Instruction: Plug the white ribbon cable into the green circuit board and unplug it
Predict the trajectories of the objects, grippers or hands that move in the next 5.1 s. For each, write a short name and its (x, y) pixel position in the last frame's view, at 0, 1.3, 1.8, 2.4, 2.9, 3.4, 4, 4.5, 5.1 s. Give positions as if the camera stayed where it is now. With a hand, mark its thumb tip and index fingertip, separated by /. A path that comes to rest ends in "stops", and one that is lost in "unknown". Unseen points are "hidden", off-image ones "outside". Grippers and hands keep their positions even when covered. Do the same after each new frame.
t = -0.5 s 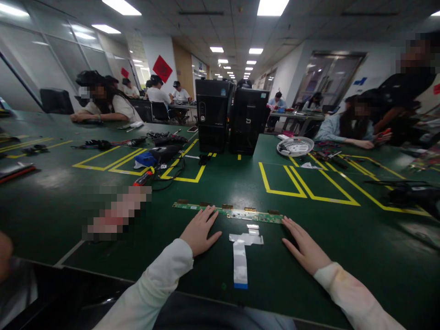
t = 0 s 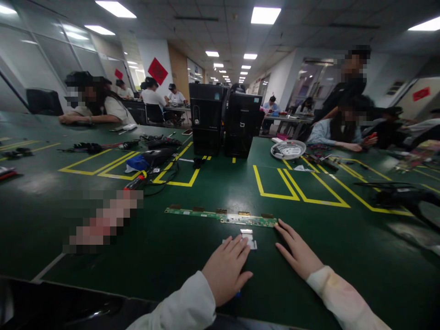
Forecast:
left hand: (256, 275)/(254, 249) (252, 268)/(249, 244) (246, 261)/(251, 243) (248, 270)/(250, 244) (244, 268)/(249, 244) unknown
right hand: (278, 243)/(275, 226) (260, 232)/(252, 223) (258, 232)/(250, 222) (257, 242)/(248, 223) (259, 247)/(250, 225) (260, 244)/(250, 224) (256, 244)/(248, 225) stops

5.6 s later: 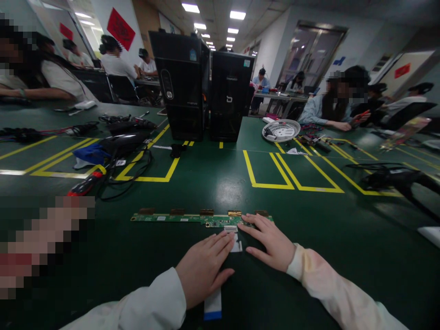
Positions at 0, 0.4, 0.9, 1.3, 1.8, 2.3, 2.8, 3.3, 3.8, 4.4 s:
white ribbon cable: (234, 246) (234, 246) (237, 253) (231, 279) (229, 278) (229, 276) (232, 276) stops
long green circuit board: (203, 219) (203, 218) (202, 224) (203, 240) stops
left hand: (231, 271)/(238, 242) (229, 268)/(238, 241) (236, 286)/(240, 254) (228, 325)/(237, 283) (233, 325)/(236, 278) (239, 319)/(239, 276) (247, 322)/(242, 274) (250, 326)/(243, 277) (251, 321)/(242, 273) (242, 319)/(243, 272)
right hand: (248, 250)/(239, 226) (249, 249)/(239, 226) (251, 257)/(240, 233) (257, 284)/(244, 254) (249, 280)/(241, 251) (248, 278)/(240, 249) (247, 278)/(240, 249) (252, 273)/(240, 249) unknown

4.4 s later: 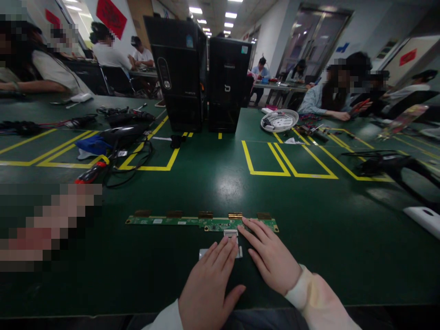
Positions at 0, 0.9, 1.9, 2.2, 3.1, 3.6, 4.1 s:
white ribbon cable: (233, 249) (233, 250) (230, 250) (230, 247) (211, 254) (211, 255) (224, 248)
long green circuit board: (202, 222) (203, 220) (202, 221) (201, 220) (204, 217) (203, 219) (221, 211)
left hand: (239, 284)/(240, 247) (229, 277)/(242, 243) (225, 270)/(234, 246) (228, 269)/(235, 242) (199, 243)/(208, 230) (187, 249)/(196, 239) (187, 249)/(197, 239)
right hand: (253, 249)/(239, 228) (253, 249)/(239, 228) (251, 248)/(243, 228) (250, 247)/(243, 225) (252, 244)/(244, 225) (243, 254)/(230, 235) (255, 263)/(243, 231)

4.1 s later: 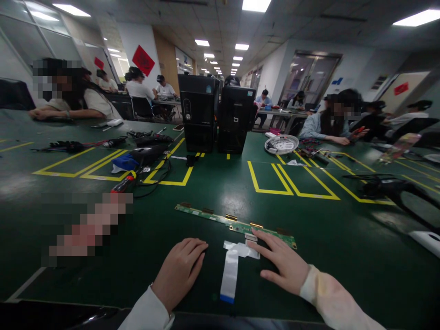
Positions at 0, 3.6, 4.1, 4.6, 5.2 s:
white ribbon cable: (234, 257) (344, 220) (330, 220) (240, 244) (236, 237)
long green circuit board: (230, 223) (361, 217) (371, 224) stops
left hand: (201, 255)/(210, 247) (199, 258)/(207, 246) (201, 255)/(208, 245) (213, 249)/(225, 244) (230, 254)/(244, 240)
right hand: (262, 274)/(250, 243) (366, 236)/(361, 229) (353, 238)/(345, 230) (264, 256)/(253, 238) (311, 210)/(309, 202)

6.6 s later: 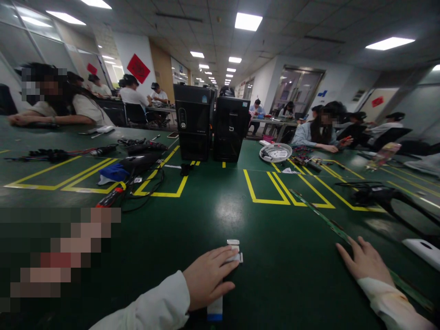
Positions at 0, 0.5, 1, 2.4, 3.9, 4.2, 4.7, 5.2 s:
long green circuit board: (338, 230) (322, 226) (252, 220) (210, 230) hidden (210, 230) stops
left hand: (231, 287)/(241, 263) (231, 285)/(241, 261) (230, 284)/(241, 262) (239, 288)/(241, 256) (229, 277)/(237, 262) (228, 274)/(237, 258) (232, 275)/(239, 258) (233, 285)/(239, 260)
right hand: (338, 244)/(349, 239) (336, 251)/(336, 235) (274, 243)/(269, 222) (249, 263)/(241, 238) unknown

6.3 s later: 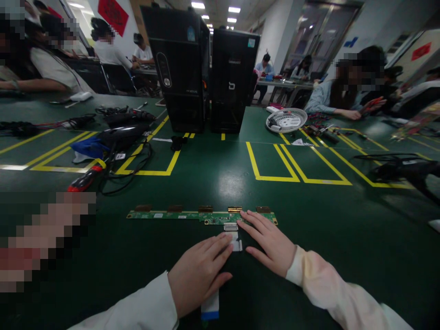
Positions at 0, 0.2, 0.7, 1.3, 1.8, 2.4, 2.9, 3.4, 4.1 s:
left hand: (228, 273)/(235, 249) (227, 272)/(235, 247) (226, 272)/(234, 246) (226, 268)/(234, 244) (228, 269)/(234, 243) (233, 284)/(239, 244) (235, 292)/(236, 243) (239, 275)/(238, 241) (243, 276)/(239, 242)

